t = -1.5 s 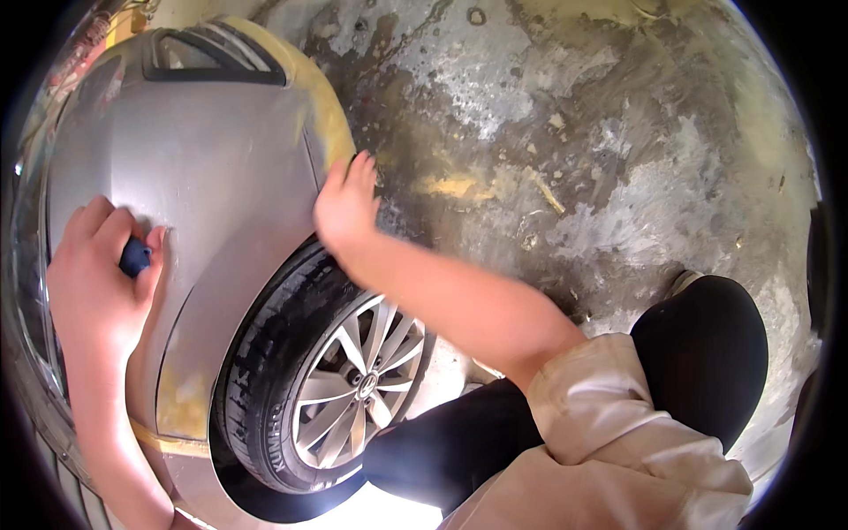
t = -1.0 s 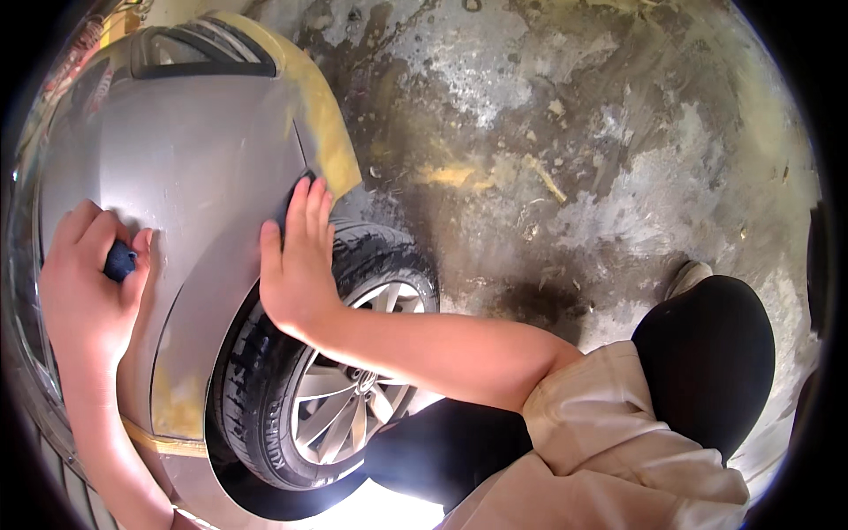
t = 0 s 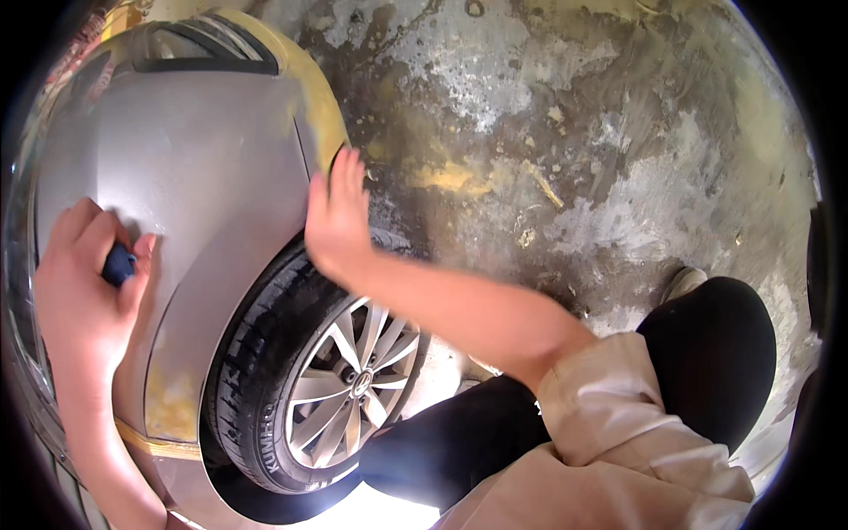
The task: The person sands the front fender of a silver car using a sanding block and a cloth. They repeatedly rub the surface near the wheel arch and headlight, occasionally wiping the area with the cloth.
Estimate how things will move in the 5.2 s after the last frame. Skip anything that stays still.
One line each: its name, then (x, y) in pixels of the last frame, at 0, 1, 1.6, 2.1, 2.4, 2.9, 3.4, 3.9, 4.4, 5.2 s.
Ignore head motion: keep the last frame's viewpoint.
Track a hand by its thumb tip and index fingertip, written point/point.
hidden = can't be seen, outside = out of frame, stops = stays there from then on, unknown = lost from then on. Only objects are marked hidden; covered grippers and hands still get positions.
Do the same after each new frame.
dark blue cloth: (119, 265) (134, 282) (139, 263) (146, 271) (143, 268) (137, 267) (142, 262) (139, 270) (126, 264) (122, 236)
black and yellow sanding block: (341, 155) (317, 155) (313, 124) (312, 142) (310, 149) (312, 86) (303, 121) (277, 133) (272, 123) (328, 100)
left hand: (138, 236)/(106, 250) (146, 258)/(119, 268) (148, 245)/(122, 255) (151, 245)/(124, 254) (149, 249)/(126, 260) (149, 245)/(123, 256) (148, 240)/(123, 250) (150, 243)/(125, 251) (142, 240)/(114, 251) (140, 232)/(117, 215)
right hand: (316, 178)/(348, 152) (303, 179)/(322, 129) (306, 132)/(320, 94) (303, 143)/(317, 108) (303, 169)/(314, 131) (308, 98)/(318, 78) (291, 140)/(313, 97) (261, 151)/(288, 103) (258, 152)/(285, 99) (326, 105)/(337, 98)

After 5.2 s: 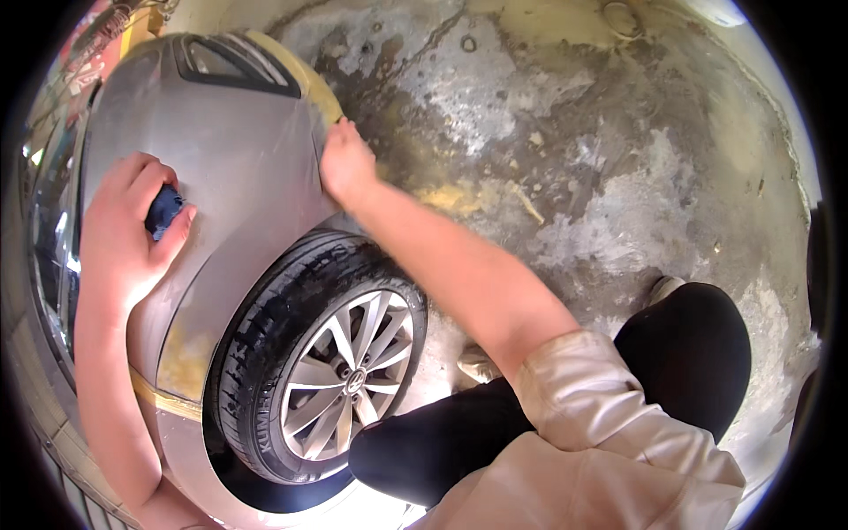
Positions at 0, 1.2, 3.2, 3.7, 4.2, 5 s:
dark blue cloth: (163, 211) (204, 65) hidden (56, 328) (57, 317) (61, 314)
black and yellow sanding block: (338, 123) (400, 152) (394, 183) (327, 208) (359, 174) (337, 195)
left hand: (179, 210)/(162, 192) (196, 71)/(194, 50) unknown
right hand: (336, 127)/(346, 122) (409, 154)/(399, 123) (382, 183)/(391, 189) (314, 212)/(340, 187) (342, 172)/(362, 161) (322, 194)/(353, 177)

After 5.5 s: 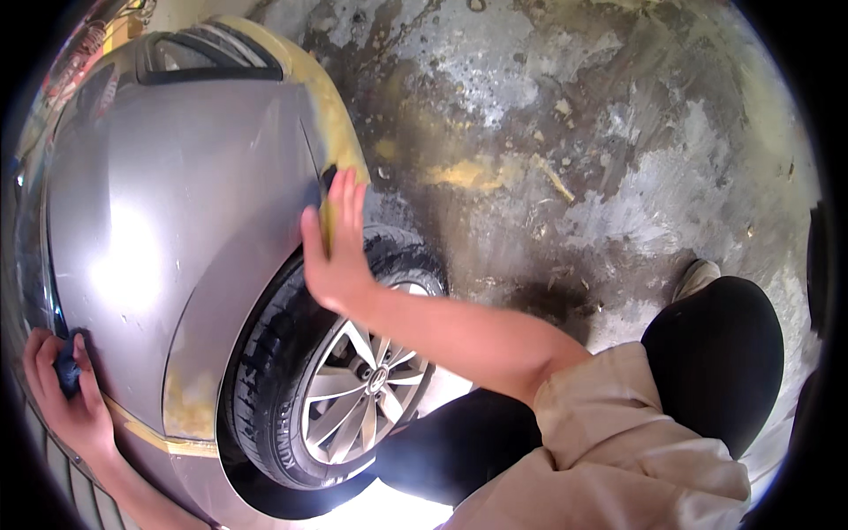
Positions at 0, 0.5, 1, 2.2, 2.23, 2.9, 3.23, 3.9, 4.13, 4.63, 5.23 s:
black and yellow sanding block: (327, 203) (373, 153) (323, 206) (355, 175) (373, 161) (330, 203) (315, 210) (316, 229) (366, 158) (396, 151) (363, 229)
left hand: (67, 348)/(54, 340) (64, 345)/(52, 342) (67, 351)/(55, 345) (67, 350)/(55, 346) (66, 350)/(54, 346) (66, 352)/(53, 347) (68, 354)/(55, 351) (69, 354)/(58, 348) (66, 354)/(54, 348) (67, 351)/(53, 344) (72, 368)/(59, 352)
right hand: (307, 214)/(347, 176) (348, 154)/(380, 148) (304, 208)/(345, 175) (326, 188)/(367, 165) (329, 181)/(371, 161) (305, 212)/(349, 172) (306, 212)/(349, 174) (299, 241)/(337, 193) (330, 174)/(368, 156) (374, 150)/(376, 167) (362, 235)/(349, 233)

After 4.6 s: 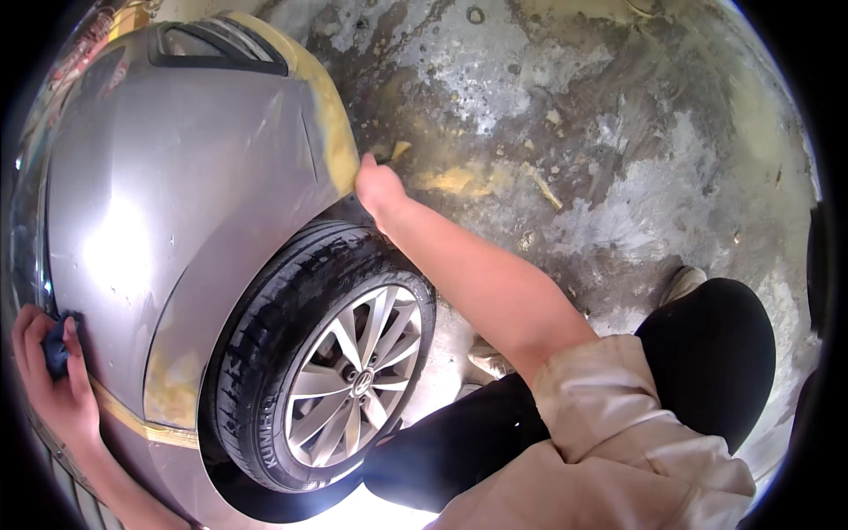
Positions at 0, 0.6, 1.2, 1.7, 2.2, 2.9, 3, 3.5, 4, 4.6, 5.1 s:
black and yellow sanding block: (390, 155) (355, 227) (412, 166) (377, 168) (422, 168) (341, 208) (332, 216) (328, 220) (305, 241) (325, 223) (341, 193)
left hand: (54, 329)/(41, 320) (58, 351)/(46, 333) (60, 355)/(49, 335) (62, 359)/(55, 338) (65, 360)/(53, 338) (57, 346)/(43, 327) (57, 344)/(43, 324) (59, 341)/(43, 322) stops
right hand: (368, 153)/(369, 171) (354, 233)/(341, 231) (402, 172)/(421, 154) (368, 181)/(384, 179) (410, 156)/(412, 153) (323, 230)/(349, 181) (321, 229)/(346, 183) (315, 227)/(343, 184) (306, 235)/(333, 193) (318, 219)/(344, 185) (317, 201)/(347, 174)

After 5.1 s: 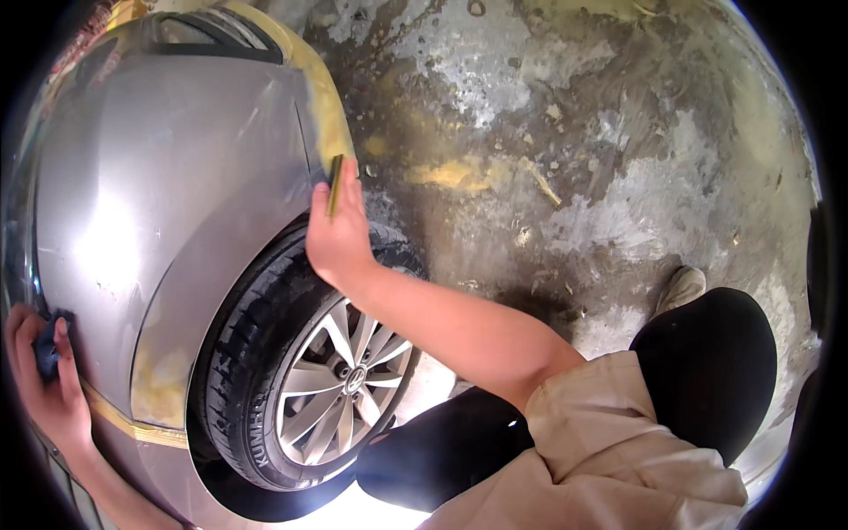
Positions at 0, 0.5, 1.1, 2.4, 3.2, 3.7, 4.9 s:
dark blue cloth: (48, 347) (48, 352) (51, 353) (55, 351) (51, 363) (49, 362) (84, 336)
black and yellow sanding block: (335, 185) (307, 224) (310, 217) (315, 213) (369, 224) (323, 237) (346, 166)
left hand: (51, 335)/(34, 313) (51, 340)/(35, 316) (50, 336)/(37, 325) (56, 339)/(43, 332) (55, 356)/(40, 333) (54, 355)/(39, 334) (83, 327)/(69, 319)
right hand: (310, 193)/(341, 166) (296, 224)/(325, 190) (307, 202)/(335, 176) (305, 205)/(341, 177) (367, 222)/(360, 175) (346, 234)/(353, 164) (352, 113)/(319, 141)

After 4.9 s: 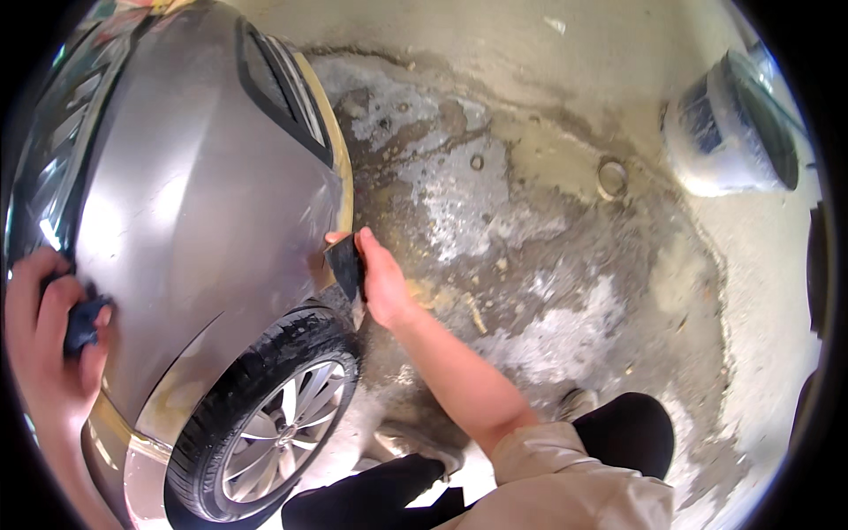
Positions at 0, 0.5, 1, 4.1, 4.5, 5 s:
dark blue cloth: (83, 322) (115, 294) (147, 273) hidden hidden hidden
black and yellow sanding block: (344, 268) (303, 184) (607, 101) hidden hidden (756, 97)
left hand: (86, 313)/(71, 296) (116, 308)/(94, 278) (154, 294)/(125, 262) unknown
right hand: (364, 229)/(329, 238) (326, 189)/(330, 167) (619, 109)/(612, 93) (703, 144)/(701, 144) (698, 151)/(696, 151) (761, 103)/(771, 110)

